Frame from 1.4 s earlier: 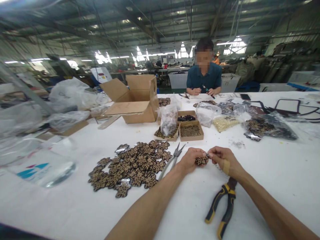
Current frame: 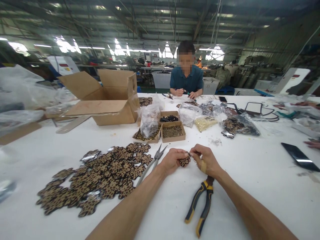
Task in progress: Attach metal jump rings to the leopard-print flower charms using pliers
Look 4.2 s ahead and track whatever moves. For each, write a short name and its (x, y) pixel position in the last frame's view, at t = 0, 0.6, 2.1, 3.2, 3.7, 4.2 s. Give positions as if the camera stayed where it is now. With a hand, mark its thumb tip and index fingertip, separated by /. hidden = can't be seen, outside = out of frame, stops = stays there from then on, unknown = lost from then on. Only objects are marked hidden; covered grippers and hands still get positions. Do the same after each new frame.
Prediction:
right hand: (192, 154)/(191, 157) (194, 154)/(191, 156) (221, 146)/(223, 147) (193, 156)/(195, 154) (192, 157)/(193, 155) (191, 160)/(192, 158)

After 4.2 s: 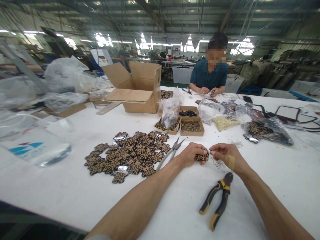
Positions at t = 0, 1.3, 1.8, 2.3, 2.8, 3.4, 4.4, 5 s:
leopard-print flower charm: (202, 157) (202, 157) (201, 151) (203, 146) (200, 154) (200, 157) (199, 153) (208, 156)
yellow and black pliers: (221, 190) (221, 190) (221, 190) (221, 190) (217, 196) (231, 198) (231, 146) (233, 151)
left hand: (208, 153)/(208, 155) (208, 152)/(208, 154) (206, 147)/(207, 150) (209, 145)/(208, 146) (205, 151)/(205, 151) (205, 153)/(205, 153) (205, 148)/(203, 149) (214, 153)/(212, 153)
right hand: (211, 153)/(211, 151) (210, 150)/(211, 153) (212, 146)/(211, 149) (218, 145)/(218, 137) (208, 215)/(206, 189) (228, 213)/(232, 194) (225, 150)/(226, 144) (226, 154)/(226, 151)

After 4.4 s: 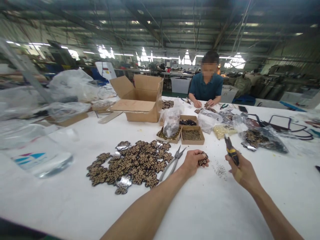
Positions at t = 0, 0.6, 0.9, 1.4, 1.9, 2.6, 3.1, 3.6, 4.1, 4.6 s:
leopard-print flower charm: (203, 161) (211, 163) (217, 172) (216, 173) (216, 173) (210, 163) (207, 161) stops
yellow and black pliers: (233, 153) (235, 157) (233, 161) (231, 164) (233, 162) (238, 158) (248, 157) (242, 158) (242, 156) (245, 158)
left hand: (208, 155)/(206, 156) (217, 160)/(215, 160) (223, 168)/(222, 169) (222, 170)/(221, 171) (222, 170)/(222, 172) (215, 159)/(212, 159) (211, 157)/(209, 157) stops
right hand: (228, 156)/(228, 151) (228, 161)/(228, 158) (227, 165)/(227, 164) (226, 169)/(227, 167) (225, 167)/(226, 166) (233, 161)/(231, 156) (239, 159)/(240, 153) (234, 161)/(233, 152) (235, 158)/(235, 151) (237, 162)/(237, 153)

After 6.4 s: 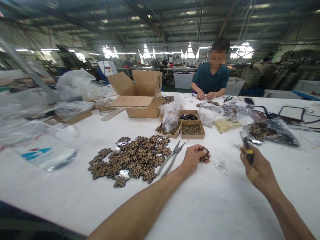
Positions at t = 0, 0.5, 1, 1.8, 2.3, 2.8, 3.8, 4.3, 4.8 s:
leopard-print flower charm: (205, 156) (205, 159) (204, 158) (205, 160) (217, 172) (217, 173) (206, 157) (204, 155) (203, 155)
yellow and black pliers: (249, 152) (234, 158) (229, 159) (232, 155) (236, 160) (234, 162) (230, 160) (230, 161) (236, 160)
left hand: (208, 152)/(207, 152) (208, 152)/(207, 153) (208, 152)/(206, 152) (211, 158)/(209, 158) (220, 167)/(221, 167) (221, 168)/(223, 170) (211, 152)/(210, 153) stops
right hand: (242, 157)/(244, 146) (235, 164)/(233, 147) (236, 167)/(228, 149) (234, 162)/(229, 151) (227, 164)/(227, 159) (226, 166)/(226, 162) (239, 170)/(229, 148) (235, 168)/(229, 149) (239, 165)/(234, 147)

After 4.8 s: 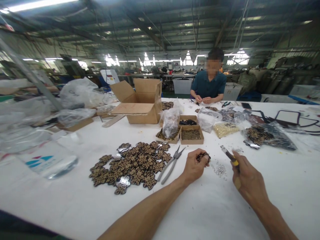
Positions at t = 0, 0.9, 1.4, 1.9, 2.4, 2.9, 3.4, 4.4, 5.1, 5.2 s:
yellow and black pliers: (234, 162) (227, 161) (227, 162) (228, 163) (229, 162) (229, 162) (228, 163) (227, 166) stops
left hand: (209, 156)/(209, 157) (210, 160)/(212, 159) (210, 159)/(212, 159) (212, 160)/(213, 160) (212, 161)/(214, 160) (212, 162)/(213, 161) stops
right hand: (237, 168)/(232, 150) (235, 173)/(227, 150) (234, 172)/(226, 151) (235, 171)/(227, 151) (235, 168)/(228, 150) (235, 166)/(229, 154) (235, 167)/(227, 156) (231, 167)/(226, 162) stops

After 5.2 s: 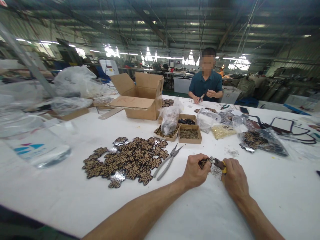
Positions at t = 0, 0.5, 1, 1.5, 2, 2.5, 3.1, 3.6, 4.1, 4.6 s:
leopard-print flower charm: (205, 162) (204, 162) (204, 162) (201, 159) (204, 163) (212, 171) (216, 173) (215, 173) (212, 170) (200, 160)
yellow and black pliers: (225, 167) (224, 167) (226, 166) (216, 188) (215, 199) (217, 197) (217, 197) (217, 197) (217, 197) (216, 201)
left hand: (210, 163)/(212, 164) (210, 162)/(211, 163) (209, 163)/(211, 163) (204, 160)/(205, 159) (207, 164)/(209, 163) (215, 172)/(217, 172) (218, 175)/(221, 176) (217, 176)/(220, 176) (215, 172)/(217, 171) (203, 161)/(204, 160)
right hand: (227, 170)/(223, 165) (226, 171)/(222, 160) (229, 172)/(224, 155) (227, 192)/(214, 184) (221, 198)/(213, 182) (218, 168)/(220, 172) (223, 170)/(225, 178) (221, 172)/(224, 179) (226, 182)/(227, 179) (225, 210)/(221, 197)

